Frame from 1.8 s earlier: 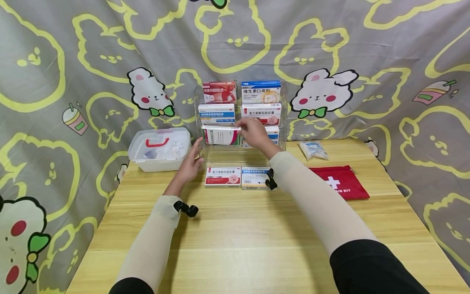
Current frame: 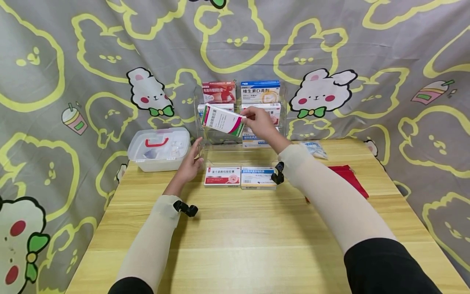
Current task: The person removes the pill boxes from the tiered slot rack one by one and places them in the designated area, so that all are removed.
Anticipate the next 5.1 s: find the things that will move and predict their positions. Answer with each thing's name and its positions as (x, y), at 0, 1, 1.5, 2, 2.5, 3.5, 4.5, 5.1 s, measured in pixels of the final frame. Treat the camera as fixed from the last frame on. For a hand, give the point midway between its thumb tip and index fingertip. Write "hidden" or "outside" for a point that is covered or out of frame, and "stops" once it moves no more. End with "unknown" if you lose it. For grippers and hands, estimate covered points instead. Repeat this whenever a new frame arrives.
white pill box with green and magenta trim: (224, 121) (228, 141) (230, 164) (231, 183) (230, 203) (230, 212) stops
right hand: (241, 117) (246, 135) (247, 155) (247, 174) (245, 192) (244, 204) (242, 209) (241, 220)

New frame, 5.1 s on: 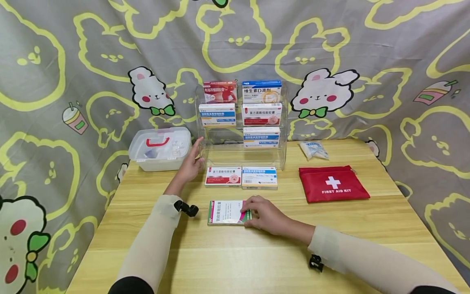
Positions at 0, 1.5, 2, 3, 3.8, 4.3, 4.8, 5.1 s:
white pill box with green and magenta trim: (230, 212) (222, 200) stops
right hand: (242, 221) (233, 207) (232, 204) (233, 199) (246, 167) (254, 148) (265, 133) (268, 129)

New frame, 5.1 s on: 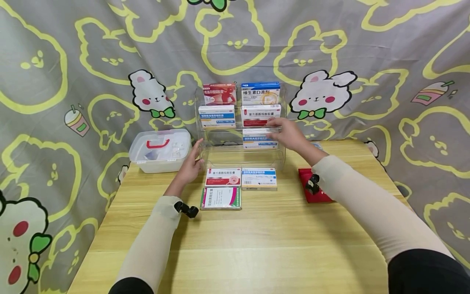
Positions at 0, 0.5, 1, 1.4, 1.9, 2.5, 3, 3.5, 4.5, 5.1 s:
blue, white and orange pill box: (261, 139) (261, 139) (260, 139) (261, 139) (258, 137) (256, 131) (255, 131) (258, 141) (260, 177) (264, 196)
right hand: (267, 130) (268, 131) (268, 132) (268, 133) (268, 131) (266, 125) (267, 125) (268, 135) (268, 167) (272, 185)

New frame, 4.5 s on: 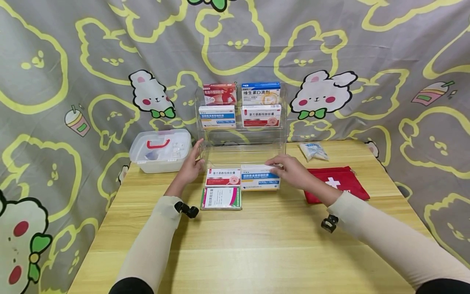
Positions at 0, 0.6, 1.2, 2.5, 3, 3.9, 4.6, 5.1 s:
blue, white and orange pill box: (261, 177) (265, 197) (267, 207) (267, 209) (266, 209) (267, 210) (264, 205) (263, 201)
right hand: (268, 167) (272, 185) (274, 194) (272, 201) (276, 208) (274, 219) (272, 214) (269, 209)

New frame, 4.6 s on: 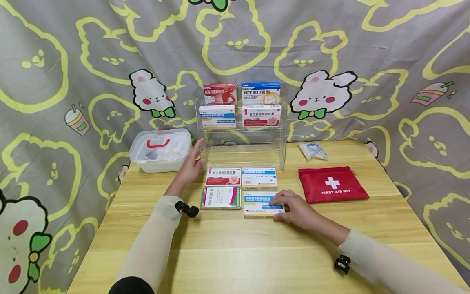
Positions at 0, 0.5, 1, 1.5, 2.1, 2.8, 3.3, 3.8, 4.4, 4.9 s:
right hand: (272, 214) (269, 209) (269, 208) (268, 207) (260, 190) (246, 151) (236, 124) (232, 107) stops

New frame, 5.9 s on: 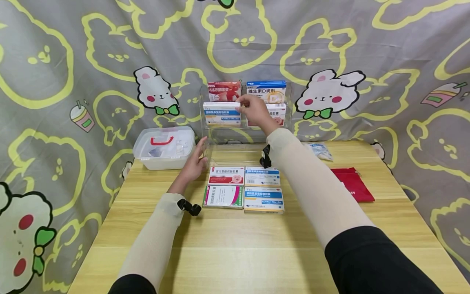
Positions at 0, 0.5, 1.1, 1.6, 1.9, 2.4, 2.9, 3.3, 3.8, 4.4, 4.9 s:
blue, white and orange pill box: (222, 114) (223, 107) (223, 102) (223, 106) (225, 113) (229, 132) (234, 159) (237, 179) (239, 206) (237, 232) (237, 236)
right hand: (236, 104) (238, 100) (239, 93) (240, 97) (241, 103) (246, 123) (250, 147) (253, 167) (253, 194) (251, 218) (250, 228)

